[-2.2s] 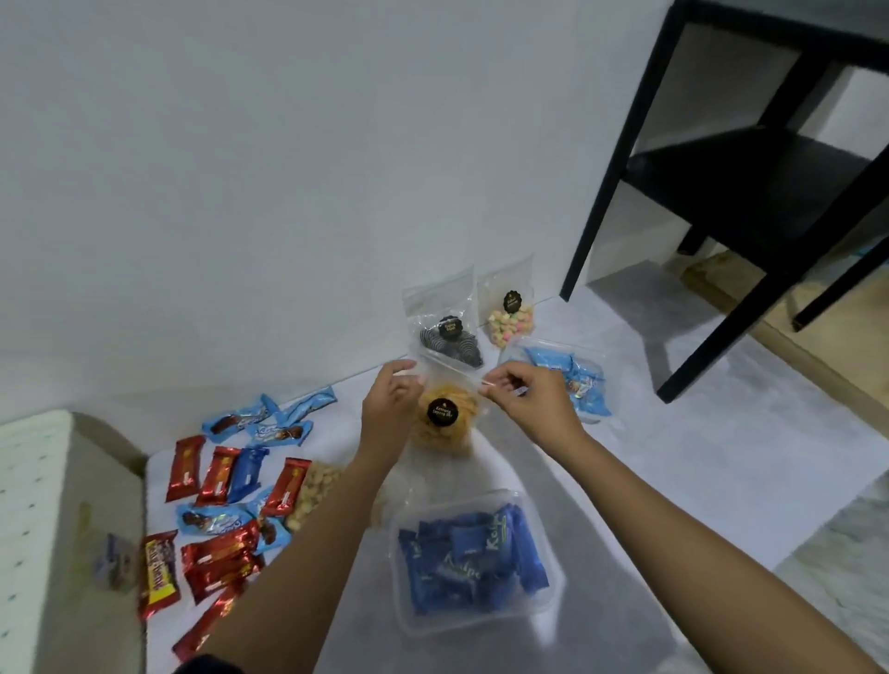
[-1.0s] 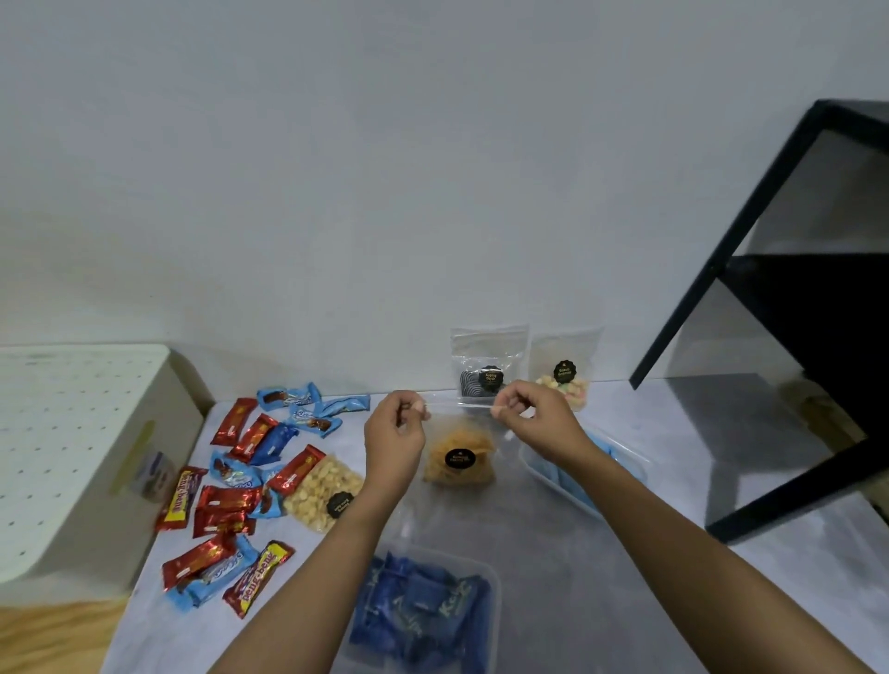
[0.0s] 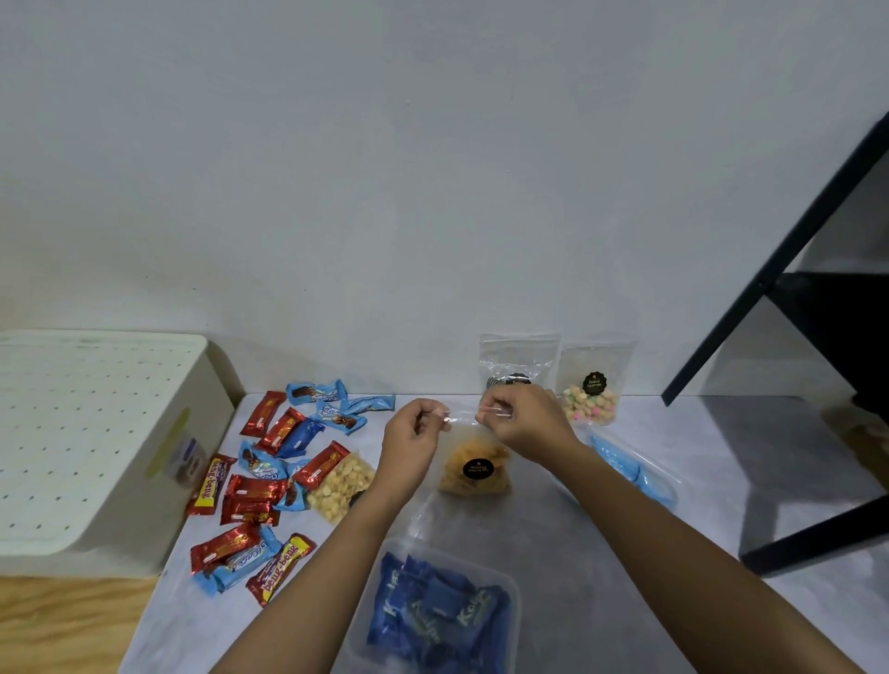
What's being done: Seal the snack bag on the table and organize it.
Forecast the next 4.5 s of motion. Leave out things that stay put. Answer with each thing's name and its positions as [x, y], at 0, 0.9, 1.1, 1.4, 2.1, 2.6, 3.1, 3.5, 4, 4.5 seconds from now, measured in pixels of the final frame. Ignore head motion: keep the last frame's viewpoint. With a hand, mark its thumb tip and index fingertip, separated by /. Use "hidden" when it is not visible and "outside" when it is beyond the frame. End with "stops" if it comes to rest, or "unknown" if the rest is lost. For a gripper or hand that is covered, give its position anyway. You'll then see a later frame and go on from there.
zip bag of orange snack sticks: [475, 463] [468, 467] [461, 468] [460, 466] [466, 463] [467, 468] [464, 471] [458, 466] [459, 459] [446, 409]
left hand: [438, 409]/[447, 412] [439, 420]/[444, 416] [429, 414]/[435, 414] [428, 411]/[435, 409] [435, 408]/[440, 404] [453, 419]/[457, 419] [446, 431]/[454, 433] [438, 426]/[444, 426] [437, 409]/[434, 406] [414, 357]/[420, 358]
right hand: [479, 413]/[480, 418] [458, 409]/[459, 416] [457, 413]/[452, 414] [471, 410]/[464, 411] [496, 415]/[484, 419] [478, 432]/[480, 429] [463, 421]/[472, 435] [481, 428]/[480, 434] [503, 419]/[489, 420] [483, 358]/[479, 358]

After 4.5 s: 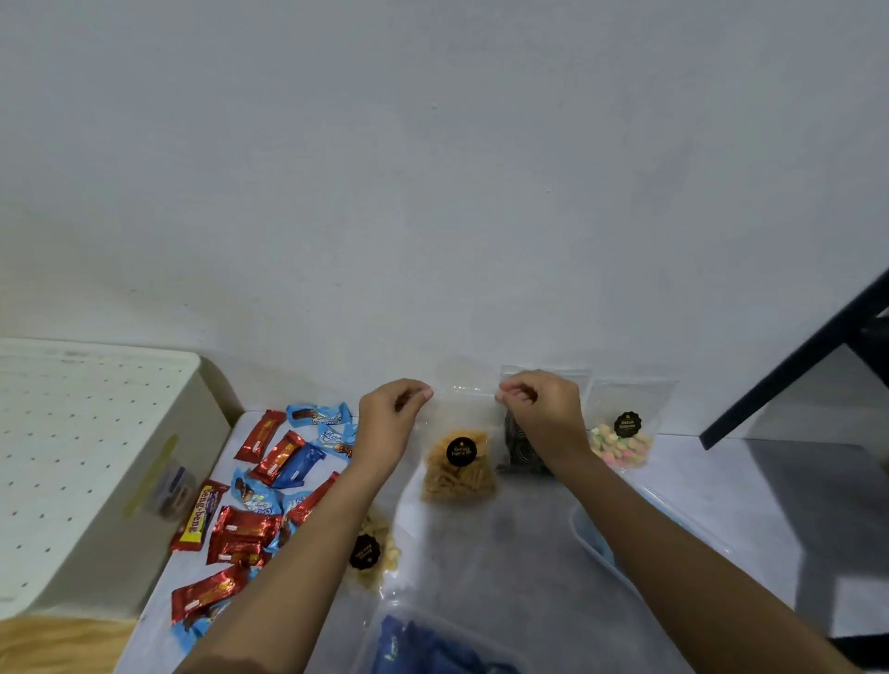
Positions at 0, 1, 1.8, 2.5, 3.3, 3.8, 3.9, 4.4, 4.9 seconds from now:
zip bag of orange snack sticks: [460, 449] [454, 408] stops
zip bag of pale yellow snacks: [368, 550] [353, 552] [363, 532] [497, 562] [522, 556] [517, 546] [517, 545] [512, 539] [510, 548]
left hand: [426, 391]/[433, 392] [422, 526]/[428, 515] [416, 462]/[420, 465] [453, 482]/[461, 487] [466, 464]/[474, 472] stops
right hand: [504, 395]/[500, 395] [426, 550]/[442, 552] [427, 451]/[429, 450] [541, 478]/[528, 473] [539, 486]/[546, 491] [527, 482]/[533, 488] [522, 481]/[523, 485] [521, 471]/[514, 478] [501, 472]/[505, 485]

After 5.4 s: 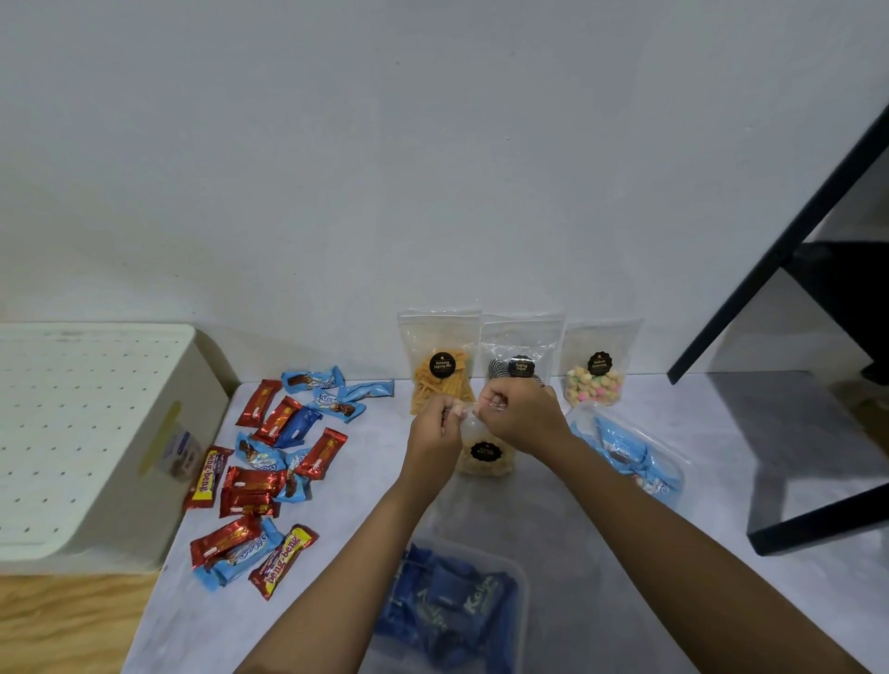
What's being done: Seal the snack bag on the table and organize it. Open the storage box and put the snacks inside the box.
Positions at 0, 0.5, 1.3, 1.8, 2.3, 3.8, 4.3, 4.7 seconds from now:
zip bag of pale yellow snacks: [485, 450] [481, 450] [489, 455] [487, 460] [482, 460] [444, 406] [442, 413] [442, 413]
left hand: [455, 404]/[466, 414] [462, 408]/[466, 413] [476, 418]/[475, 432] [475, 432]/[483, 435] [470, 430]/[477, 433] [408, 358]/[412, 350] [280, 392]/[246, 344] outside
right hand: [481, 406]/[482, 414] [499, 408]/[485, 407] [496, 423]/[488, 415] [504, 428]/[503, 439] [500, 424]/[499, 434] [484, 366]/[475, 353] [401, 382]/[421, 338] [190, 449]/[239, 398]

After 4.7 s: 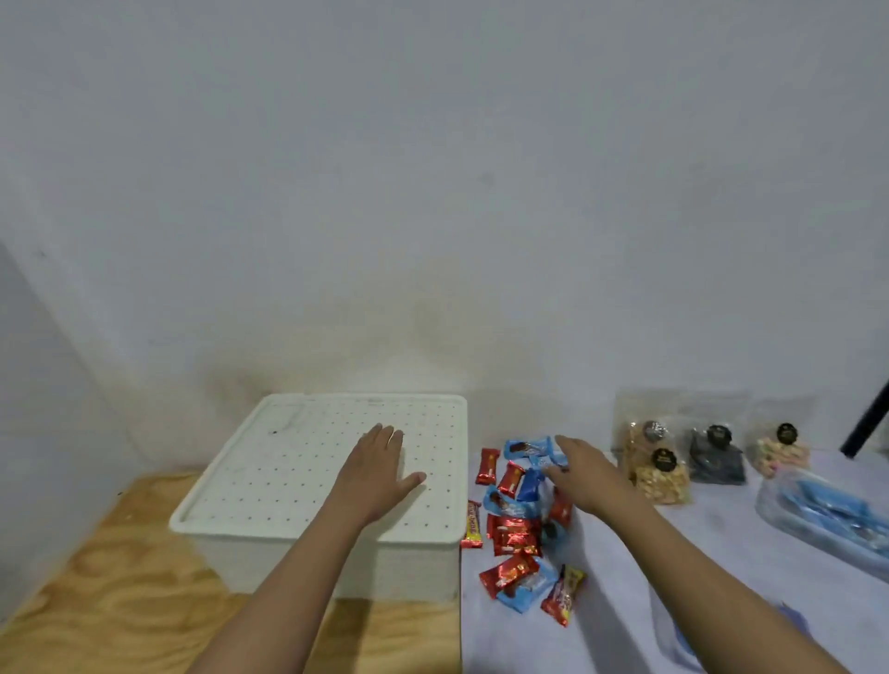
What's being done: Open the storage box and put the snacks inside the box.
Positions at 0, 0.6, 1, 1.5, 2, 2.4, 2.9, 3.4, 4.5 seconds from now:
white perforated box lid: [340, 460] [372, 463] [376, 453] [261, 442] [62, 546] [124, 601] [168, 592] [129, 581] hidden
left hand: [426, 466]/[399, 421] [235, 512]/[207, 480] [239, 510]/[208, 469] [91, 538]/[21, 500] outside outside outside outside [760, 593]/[703, 504]
right hand: [543, 464]/[556, 433] [403, 500]/[460, 471] [401, 487]/[457, 453] [280, 467]/[342, 417] [53, 542]/[130, 478] [103, 591]/[169, 535] [149, 603]/[200, 568] [71, 548]/[113, 497] outside

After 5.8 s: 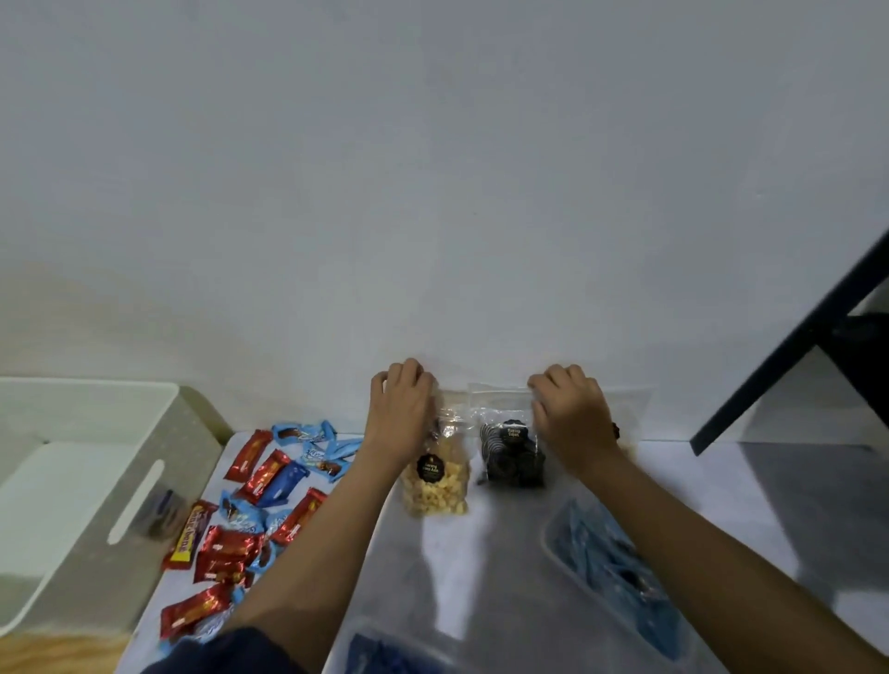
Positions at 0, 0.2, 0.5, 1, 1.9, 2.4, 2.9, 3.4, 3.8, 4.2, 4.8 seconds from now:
zip bag of orange snack sticks: [447, 424] [449, 425] [432, 431] [263, 374] [32, 463] [130, 432] [133, 433] [138, 435] stops
zip bag of dark cookies: [513, 442] [512, 444] [509, 443] [355, 405] [35, 516] [96, 478] [102, 473] [117, 483] stops
zip bag of pastel marshmallows: [622, 429] [622, 429] [622, 429] [622, 429] [622, 429] [622, 429] [622, 429] [622, 429] [622, 429] [592, 437] [593, 448]
left hand: [420, 415]/[427, 392] [417, 416]/[424, 405] [415, 400]/[418, 401] [221, 308]/[235, 308] [11, 416]/[28, 414] [116, 397]/[126, 395] [104, 391]/[115, 390] [167, 377]/[188, 357] [393, 431]/[407, 399] [436, 462]/[445, 418] [432, 449]/[444, 423]
right hand: [552, 409]/[541, 397] [548, 405]/[543, 407] [534, 389]/[529, 395] [368, 329]/[364, 337] [62, 463]/[38, 471] [133, 429]/[130, 429] [136, 421]/[135, 420] [224, 428]/[242, 400] [531, 466]/[528, 436] [615, 425]/[607, 392] [611, 409]/[605, 412]

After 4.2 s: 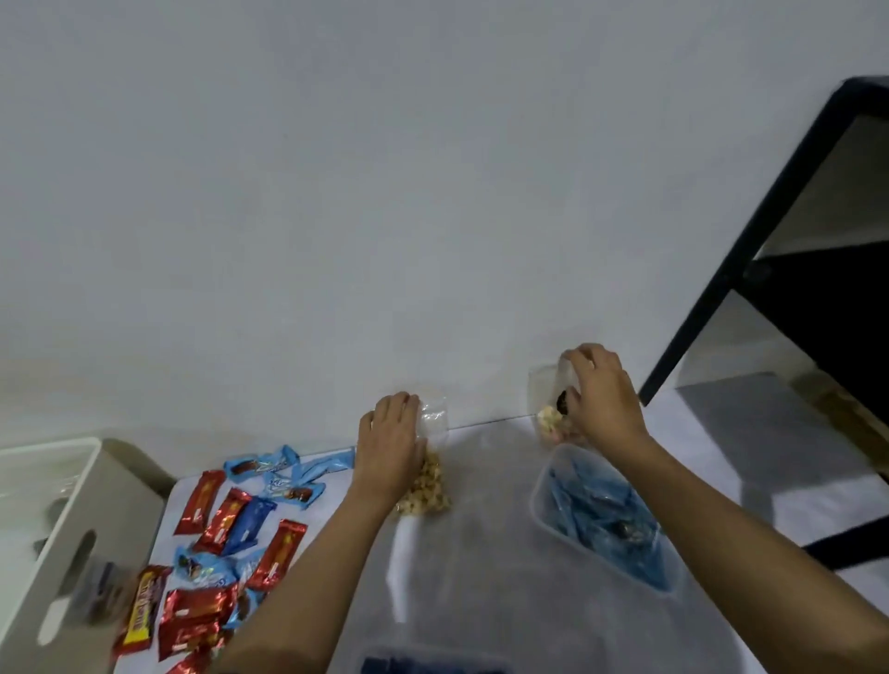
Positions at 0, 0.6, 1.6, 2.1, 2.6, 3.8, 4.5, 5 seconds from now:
zip bag of pale yellow snacks: [426, 477] [427, 486] [428, 526] [400, 492] outside outside outside outside
zip bag of pastel marshmallows: [556, 407] [558, 418] [538, 430] [481, 410] [86, 456] outside outside hidden
left hand: [416, 462]/[417, 416] [407, 450]/[416, 422] [421, 468]/[413, 464] [378, 459]/[391, 459] outside outside [240, 673]/[246, 612] outside/[361, 649]
right hand: [580, 390]/[568, 361] [571, 376]/[567, 380] [547, 388]/[541, 393] [499, 365]/[489, 370] [71, 383]/[61, 387] [1, 565]/outside [395, 548]/[394, 496] [607, 578]/[599, 549]

